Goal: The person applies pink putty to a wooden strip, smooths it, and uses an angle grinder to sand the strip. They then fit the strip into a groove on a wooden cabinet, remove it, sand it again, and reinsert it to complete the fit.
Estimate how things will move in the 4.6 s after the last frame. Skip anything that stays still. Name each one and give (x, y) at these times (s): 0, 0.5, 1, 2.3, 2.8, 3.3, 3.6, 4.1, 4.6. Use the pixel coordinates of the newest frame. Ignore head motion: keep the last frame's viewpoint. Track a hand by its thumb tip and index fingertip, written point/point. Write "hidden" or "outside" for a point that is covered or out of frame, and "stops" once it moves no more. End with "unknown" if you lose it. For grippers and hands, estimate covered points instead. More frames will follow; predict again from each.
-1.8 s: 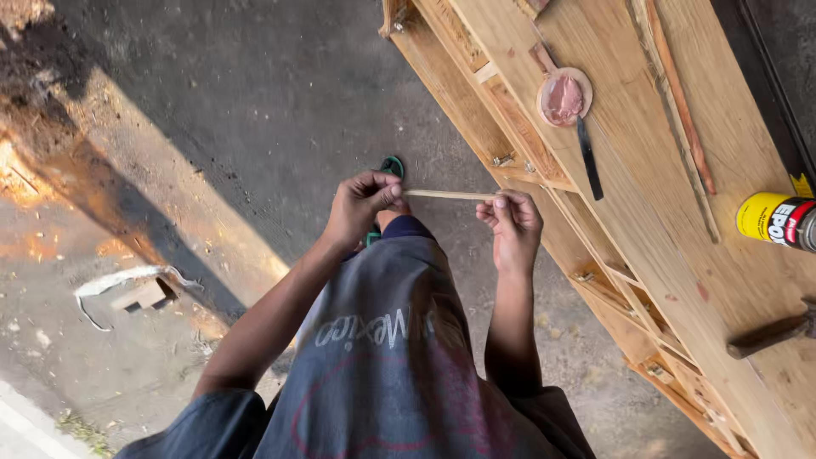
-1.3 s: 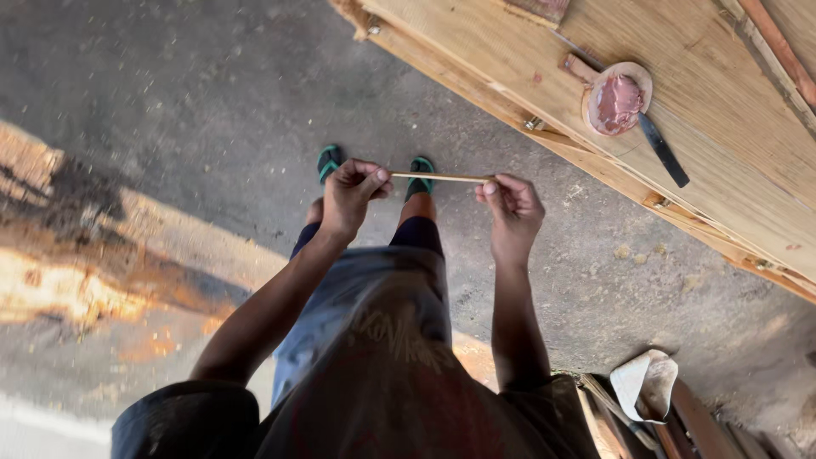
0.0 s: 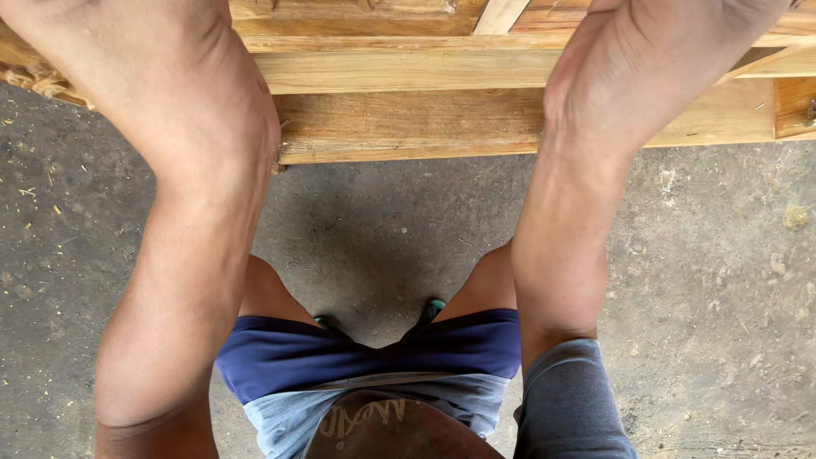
left hand: outside/(187, 5) outside outside unknown

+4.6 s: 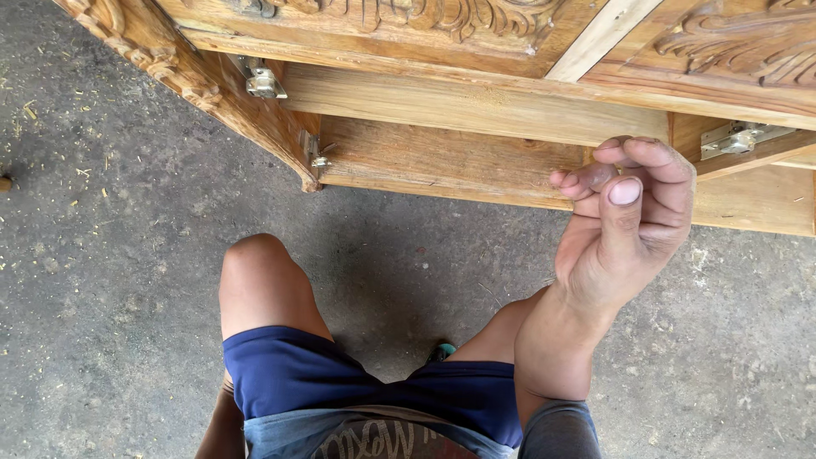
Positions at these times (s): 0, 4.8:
right hand: (625, 181)/(630, 159) (706, 12)/(699, 97)

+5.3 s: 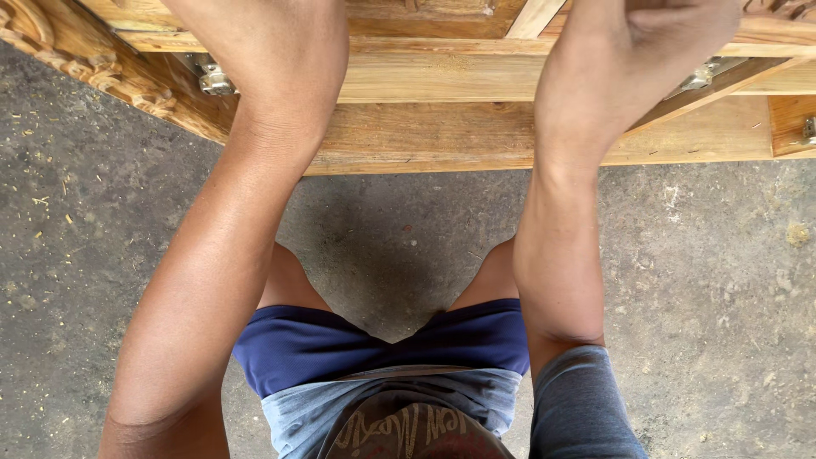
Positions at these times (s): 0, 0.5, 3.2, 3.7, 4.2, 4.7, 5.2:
right hand: outside/(630, 28) outside outside outside outside outside outside

